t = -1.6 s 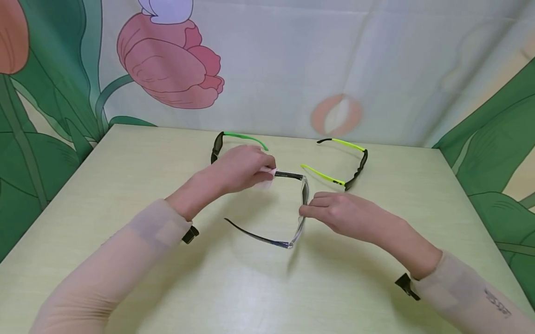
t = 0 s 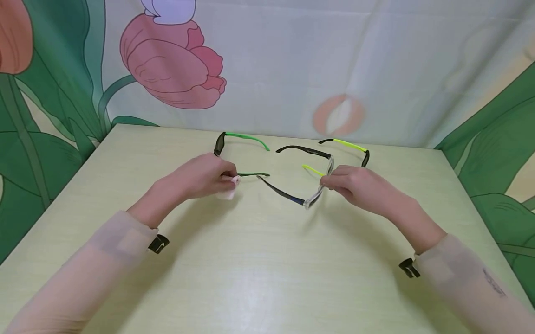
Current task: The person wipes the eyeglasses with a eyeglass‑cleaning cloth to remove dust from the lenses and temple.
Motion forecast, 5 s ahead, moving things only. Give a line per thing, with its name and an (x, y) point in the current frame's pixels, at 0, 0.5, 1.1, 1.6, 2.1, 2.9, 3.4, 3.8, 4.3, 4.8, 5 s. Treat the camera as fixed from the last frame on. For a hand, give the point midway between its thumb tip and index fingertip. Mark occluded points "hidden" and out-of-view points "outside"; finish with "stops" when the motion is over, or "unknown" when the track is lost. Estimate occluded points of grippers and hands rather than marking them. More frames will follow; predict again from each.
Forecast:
clear-framed sunglasses with dark temples: (323, 182) (321, 171) (311, 166) (308, 166) (303, 173) (310, 164) stops
black sunglasses with green temples: (218, 151) (218, 151) (218, 151) (218, 151) (218, 151) (218, 151) (219, 157) (218, 161) (218, 165) (213, 159) (214, 152)
pale pink cleaning cloth: (229, 187) (239, 205) (248, 217) (251, 224) (253, 226) (256, 235) (258, 240) (259, 241) (257, 241) (254, 233) (259, 228)
left hand: (231, 184) (239, 198) (247, 210) (250, 216) (251, 218) (255, 223) (255, 229) (257, 229) (254, 228) (253, 224) (259, 219)
right hand: (316, 185) (314, 176) (305, 171) (299, 169) (290, 161) (247, 179) (247, 185) (243, 184) (244, 186) (246, 174) (250, 169)

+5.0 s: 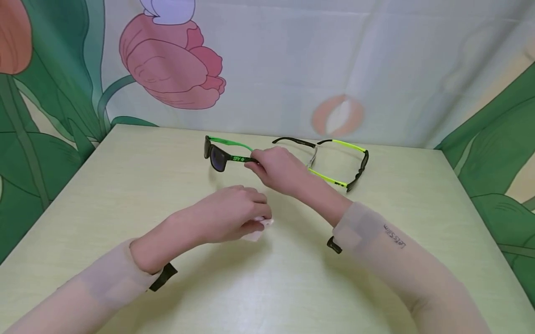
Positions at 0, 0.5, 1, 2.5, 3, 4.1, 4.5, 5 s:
black sunglasses with green temples: (212, 152) (232, 137) (252, 142) (273, 166) (286, 163) (283, 167) (292, 168) (285, 167)
pale pink cleaning cloth: (258, 228) (264, 185) (255, 162) (272, 177) (292, 180) (285, 176) (294, 180) (283, 178)
left hand: (258, 219) (262, 181) (253, 159) (266, 172) (282, 175) (278, 170) (284, 175) (274, 172)
right hand: (249, 169) (272, 163) (287, 167) (306, 178) (307, 179) (310, 179) (307, 180) (312, 176)

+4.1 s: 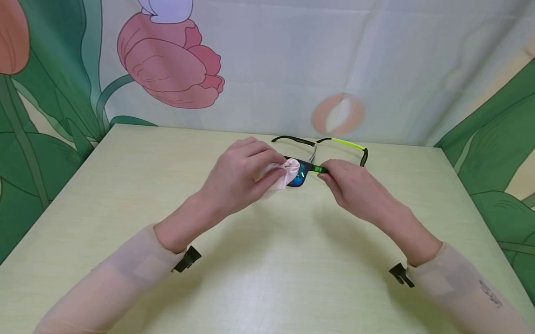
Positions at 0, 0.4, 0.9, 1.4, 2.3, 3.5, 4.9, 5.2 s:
black sunglasses with green temples: (282, 166) (291, 167) (284, 166) (291, 161) (292, 166) (294, 167) (290, 173) (290, 176)
pale pink cleaning cloth: (284, 174) (293, 179) (282, 177) (272, 173) (277, 170) (275, 170) (277, 158) (287, 167)
left hand: (277, 169) (283, 174) (273, 170) (265, 168) (269, 166) (267, 167) (268, 155) (277, 163)
right hand: (309, 177) (307, 178) (312, 175) (319, 174) (318, 177) stops

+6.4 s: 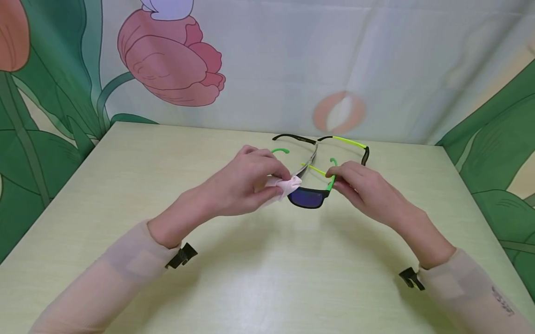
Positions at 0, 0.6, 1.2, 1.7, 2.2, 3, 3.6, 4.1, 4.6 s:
black sunglasses with green temples: (288, 192) (285, 190) (287, 195) (288, 193) (283, 191) (276, 189) stops
pale pink cleaning cloth: (286, 186) (286, 187) (291, 192) (293, 195) (293, 192) (299, 194) (295, 191) (293, 190) (301, 192)
left hand: (278, 185) (275, 187) (278, 191) (278, 193) (283, 189) (289, 193) (282, 190) (280, 189) (288, 191)
right hand: (319, 182) (320, 174) (314, 177) (315, 178) (310, 182) (300, 189) stops

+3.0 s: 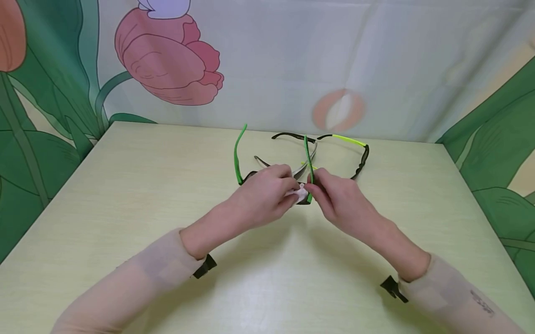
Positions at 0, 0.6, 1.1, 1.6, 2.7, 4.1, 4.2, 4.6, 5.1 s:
black sunglasses with green temples: (275, 188) (276, 189) (275, 188) (275, 188) (281, 190) (286, 191) stops
pale pink cleaning cloth: (298, 193) (294, 190) (292, 189) (300, 191) (295, 188) (276, 186) stops
left hand: (288, 192) (281, 189) (279, 188) (287, 190) (281, 184) (256, 184) (259, 186) (263, 189) (256, 183)

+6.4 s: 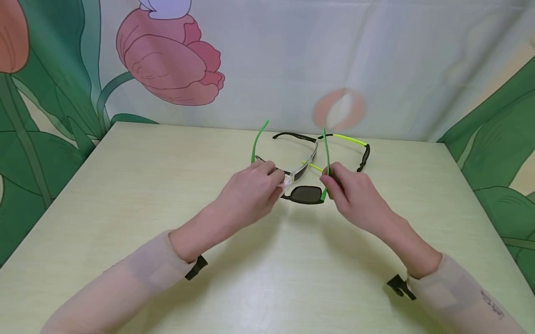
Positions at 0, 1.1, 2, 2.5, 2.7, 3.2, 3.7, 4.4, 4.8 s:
black sunglasses with green temples: (288, 194) (294, 197) (288, 197) (289, 196) (291, 196) (301, 191) (307, 192) (305, 198) (309, 195)
pale pink cleaning cloth: (285, 183) (296, 195) (293, 194) (293, 193) (295, 192) (289, 188) (276, 188) (274, 201) (280, 206)
left hand: (272, 185) (284, 194) (281, 195) (280, 194) (281, 193) (275, 188) (261, 186) (260, 195) (266, 200)
right hand: (313, 182) (318, 177) (309, 174) (295, 195) (295, 194) (304, 189) (312, 190) (309, 191) (299, 195)

